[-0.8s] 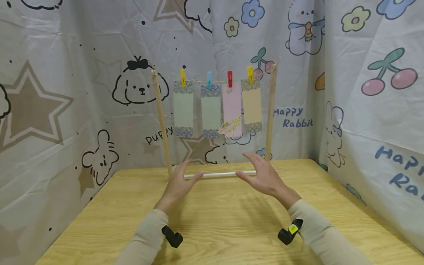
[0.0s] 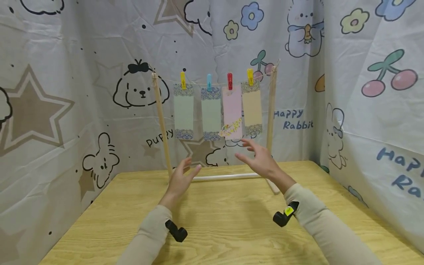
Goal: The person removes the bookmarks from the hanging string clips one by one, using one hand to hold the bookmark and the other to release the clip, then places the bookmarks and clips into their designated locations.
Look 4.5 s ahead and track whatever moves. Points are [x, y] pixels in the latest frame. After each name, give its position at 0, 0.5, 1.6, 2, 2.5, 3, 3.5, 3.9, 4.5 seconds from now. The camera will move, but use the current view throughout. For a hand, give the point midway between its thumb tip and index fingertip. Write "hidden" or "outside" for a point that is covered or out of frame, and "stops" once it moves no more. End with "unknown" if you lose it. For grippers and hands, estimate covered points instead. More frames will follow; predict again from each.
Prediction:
left hand: [196, 160] [194, 153] [186, 142] [183, 139] [182, 134] stops
right hand: [236, 145] [232, 131] [220, 109] [211, 99] [197, 89] [189, 79] [188, 75] [186, 77] [181, 79]

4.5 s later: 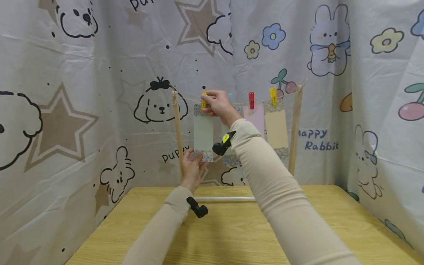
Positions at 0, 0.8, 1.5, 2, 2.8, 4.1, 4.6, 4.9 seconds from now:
pale green bookmark with floral ends: [203, 133] [205, 135] [202, 139] [199, 143] [198, 148] [195, 165] [194, 174] [194, 178]
yellow clothespin: [204, 101] [207, 95] [211, 95] [206, 94] [214, 102] [233, 129] [240, 142] [245, 150]
left hand: [200, 149] [200, 152] [198, 156] [195, 160] [193, 165] [192, 181] [191, 190] [191, 195]
right hand: [202, 95] [208, 88] [212, 89] [207, 90] [215, 96] [233, 123] [237, 135] [241, 143]

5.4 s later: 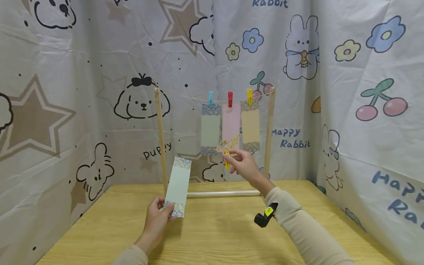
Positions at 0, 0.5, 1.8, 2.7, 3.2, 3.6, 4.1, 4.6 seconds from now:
pale green bookmark with floral ends: [178, 185] [177, 192] [175, 212] [175, 221] stops
yellow clothespin: [227, 160] [229, 167] [243, 190] [244, 197] [242, 199] stops
left hand: [173, 201] [172, 205] [170, 219] [170, 225] [172, 228] [174, 230] stops
right hand: [224, 153] [225, 161] [237, 183] [240, 195] [239, 198] stops

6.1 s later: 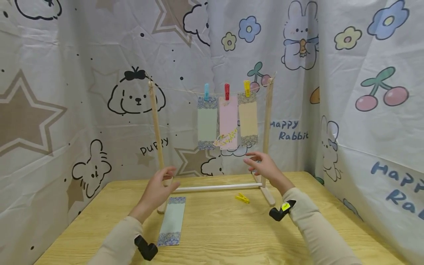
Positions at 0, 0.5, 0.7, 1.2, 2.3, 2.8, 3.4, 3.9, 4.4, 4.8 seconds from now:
left hand: [179, 173] [182, 160] [184, 158] [189, 151] [200, 141] [200, 140] [203, 139] [206, 143] [203, 141] [203, 140]
right hand: [243, 155] [248, 138] [247, 132] [239, 124] [228, 108] [222, 98] [209, 88] [207, 90] [208, 94] [211, 91]

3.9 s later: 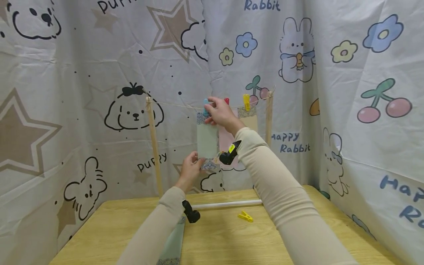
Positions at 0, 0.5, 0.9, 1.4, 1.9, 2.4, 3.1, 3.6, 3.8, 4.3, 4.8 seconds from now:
green bookmark with blue floral ends: [207, 141] [205, 142] [206, 141] [205, 141] [203, 140] [204, 143] [196, 151] [192, 157] [192, 160] [190, 166] [190, 174]
light blue clothespin: [206, 107] [208, 109] [209, 106] [210, 102] [212, 98] [214, 102] [216, 110] [217, 117] [217, 121] [218, 129] [217, 140]
left hand: [205, 156] [202, 154] [203, 154] [202, 154] [200, 154] [201, 156] [194, 163] [191, 171] [190, 173] [187, 180] [187, 189]
right hand: [205, 103] [207, 106] [210, 104] [211, 100] [213, 97] [215, 100] [216, 106] [216, 114] [216, 117] [217, 126] [215, 135]

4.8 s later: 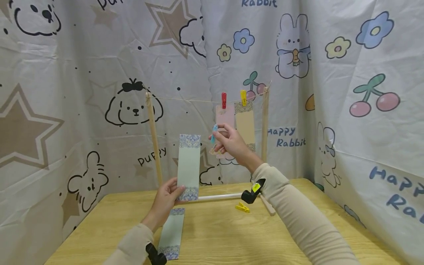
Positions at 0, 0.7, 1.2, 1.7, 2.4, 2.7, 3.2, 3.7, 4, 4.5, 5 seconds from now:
green bookmark with blue floral ends: [189, 167] [183, 176] [182, 182] [181, 189] [178, 199] [178, 203] [177, 211] [173, 221] [172, 229] [172, 233] [171, 233]
light blue clothespin: [215, 134] [216, 144] [219, 156] [220, 163] [229, 172] [234, 174] [242, 185] [249, 187] [249, 190] [249, 192] [252, 197]
left hand: [186, 181] [181, 190] [180, 196] [178, 203] [175, 210] [175, 216] [171, 224] [167, 232] [167, 238] [166, 242] [165, 240]
right hand: [213, 130] [214, 140] [217, 151] [218, 156] [227, 165] [232, 170] [238, 179] [245, 184] [246, 188] [247, 189] [249, 198]

